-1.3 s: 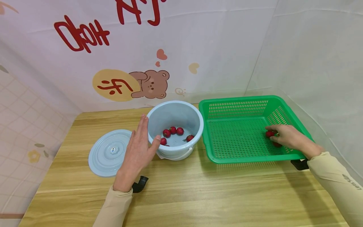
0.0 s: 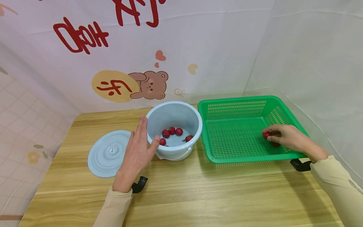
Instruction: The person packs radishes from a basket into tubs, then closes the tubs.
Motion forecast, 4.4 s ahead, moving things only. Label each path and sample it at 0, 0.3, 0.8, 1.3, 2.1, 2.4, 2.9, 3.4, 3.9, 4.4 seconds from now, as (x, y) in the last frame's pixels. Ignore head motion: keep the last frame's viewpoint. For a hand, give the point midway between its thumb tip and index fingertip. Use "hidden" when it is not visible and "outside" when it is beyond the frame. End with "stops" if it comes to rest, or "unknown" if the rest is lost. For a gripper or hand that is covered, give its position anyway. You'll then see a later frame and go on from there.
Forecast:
small red radish: (267, 134) (267, 133) (264, 130) (251, 128) (224, 123) (215, 122) (203, 124) (193, 125) (185, 129) (182, 132)
right hand: (266, 136) (268, 134) (264, 132) (254, 129) (225, 126) (215, 125) (203, 125) (193, 127) (183, 131) (179, 133)

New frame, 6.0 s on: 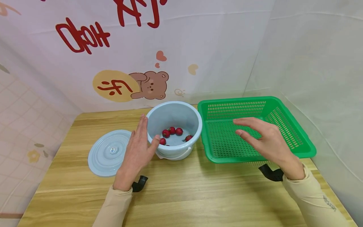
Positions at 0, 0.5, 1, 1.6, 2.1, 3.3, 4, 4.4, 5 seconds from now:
small red radish: (274, 143) (274, 143) (274, 143) (274, 143) (275, 143) (267, 142) (269, 138) (264, 135) (243, 131)
right hand: (236, 129) (261, 130) (268, 133) (267, 140) (271, 142) (265, 145) (269, 139) (266, 136) (249, 131)

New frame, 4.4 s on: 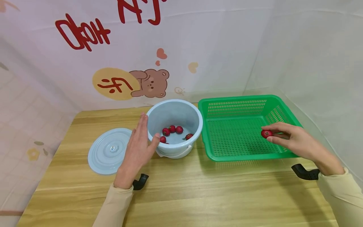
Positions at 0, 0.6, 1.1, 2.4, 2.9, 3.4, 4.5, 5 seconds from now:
small red radish: (266, 133) (247, 128) (222, 125) hidden hidden hidden hidden hidden
left hand: (153, 124) (152, 125) (152, 125) (127, 132) (100, 140) (83, 146) (82, 151) (85, 150)
right hand: (267, 135) (250, 129) (224, 128) (186, 129) (172, 137) (140, 153) (130, 145) (135, 142)

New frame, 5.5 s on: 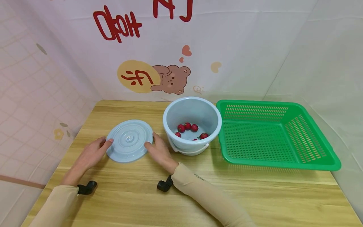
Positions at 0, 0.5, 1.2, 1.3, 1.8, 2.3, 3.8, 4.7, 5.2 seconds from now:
round light blue lid: (129, 141) (125, 140) (115, 137) (115, 136) (119, 132) (133, 127) (184, 118) (192, 116) (193, 117)
left hand: (107, 139) (99, 137) (86, 137) (85, 137) (87, 134) (97, 129) (147, 125) (162, 123) (164, 124)
right hand: (150, 137) (147, 138) (139, 138) (138, 138) (145, 135) (163, 130) (217, 118) (223, 114) (223, 115)

